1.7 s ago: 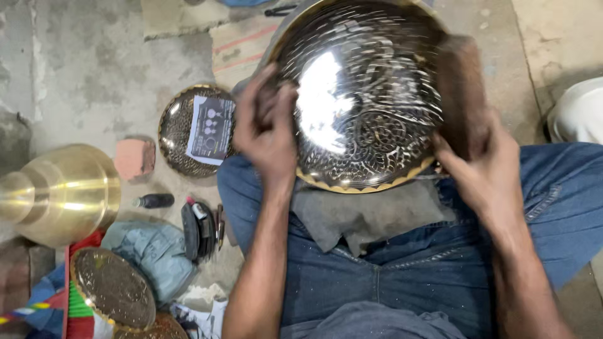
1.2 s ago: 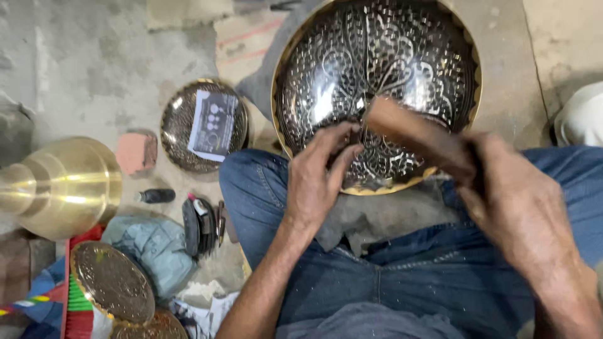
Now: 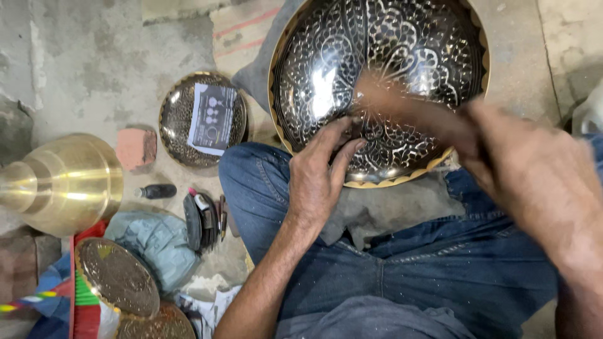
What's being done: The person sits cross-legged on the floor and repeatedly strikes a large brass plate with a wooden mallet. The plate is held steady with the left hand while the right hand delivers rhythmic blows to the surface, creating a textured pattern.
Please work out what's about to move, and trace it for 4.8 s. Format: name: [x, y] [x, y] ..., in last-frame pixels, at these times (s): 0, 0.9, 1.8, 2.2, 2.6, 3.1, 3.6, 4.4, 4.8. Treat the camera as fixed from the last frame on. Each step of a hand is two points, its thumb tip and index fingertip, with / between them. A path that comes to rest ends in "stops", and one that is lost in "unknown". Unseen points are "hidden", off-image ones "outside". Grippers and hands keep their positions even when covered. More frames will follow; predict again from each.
wooden mallet: [422, 120] [437, 104] [440, 108] [431, 123] [436, 127] [424, 136] [426, 146] [423, 153] [423, 152]
right hand: [467, 151]/[479, 133] [463, 153]/[478, 119] [463, 163]/[477, 135] [461, 175]/[475, 136] [454, 175]/[478, 145] [466, 185]/[482, 151] [463, 183]/[479, 147] [459, 189]/[475, 157] [457, 190]/[470, 158]

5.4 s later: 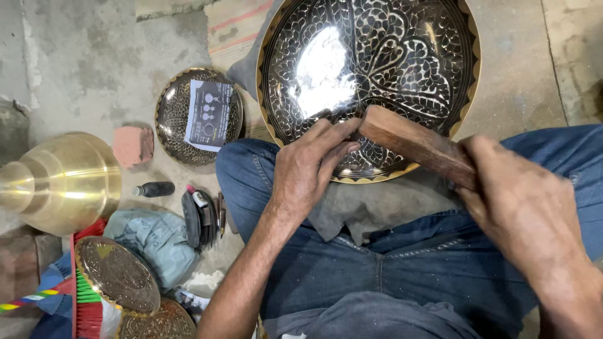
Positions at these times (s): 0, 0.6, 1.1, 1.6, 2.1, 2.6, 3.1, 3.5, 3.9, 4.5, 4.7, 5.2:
wooden mallet: [421, 148] [430, 128] [463, 102] [491, 52] [456, 98] [445, 128] [444, 128] [451, 114] [513, 77] [446, 137] [440, 136] [445, 131]
small metal chisel: hidden [352, 125] [307, 124] [358, 132] [368, 130] [373, 129] [369, 128] [373, 128] stops
left hand: [356, 149]/[357, 118] [356, 141]/[351, 113] [319, 132]/[306, 111] [367, 146]/[359, 119] [378, 147]/[376, 118] [381, 144]/[380, 116] [378, 146]/[377, 118] [378, 144]/[377, 115] [378, 144]/[377, 117] [375, 146]/[373, 116] [376, 145]/[376, 116] [377, 147]/[377, 119]
right hand: [459, 181]/[477, 155] [464, 172]/[473, 130] [458, 146]/[498, 109] [466, 113]/[485, 88] [465, 150]/[492, 94] [473, 170]/[483, 125] [480, 160]/[489, 132] [484, 164]/[492, 134] [480, 139]/[500, 110] [486, 163]/[493, 140] [477, 162]/[494, 142] [477, 165]/[493, 135]

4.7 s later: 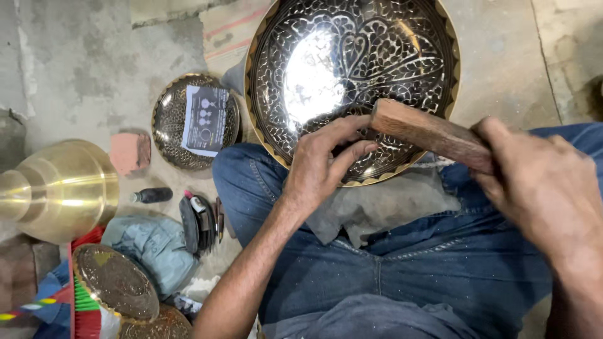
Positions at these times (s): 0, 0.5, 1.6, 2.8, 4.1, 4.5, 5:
wooden mallet: [435, 137] [441, 132] [503, 69] [487, 64] [429, 130] [427, 132] [435, 129]
small metal chisel: [366, 134] [370, 133] [221, 111] [253, 93] [366, 133] stops
left hand: [373, 147]/[371, 118] [373, 149]/[373, 121] [232, 111]/[229, 94] [255, 105]/[245, 85] [371, 149]/[361, 124] stops
right hand: [473, 162]/[489, 142] [473, 165]/[488, 136] [460, 132]/[489, 121] [442, 115]/[454, 110] [466, 168]/[469, 125] [460, 169]/[472, 136] [473, 151]/[478, 133]

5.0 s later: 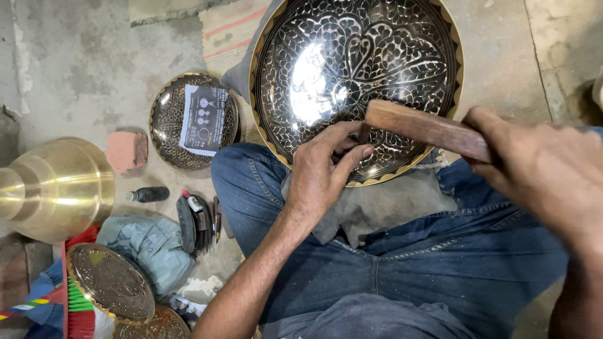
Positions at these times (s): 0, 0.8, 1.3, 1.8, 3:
wooden mallet: [432, 131] [454, 95] [465, 84] [438, 118] [422, 115]
left hand: [369, 151]/[360, 124] [369, 150]/[361, 123] [369, 151]/[360, 127] [367, 149]/[359, 124] [359, 141]/[346, 121]
right hand: [470, 153]/[474, 135] [468, 152]/[479, 122] [482, 135]/[499, 102] [466, 146]/[482, 123] [465, 144]/[467, 112]

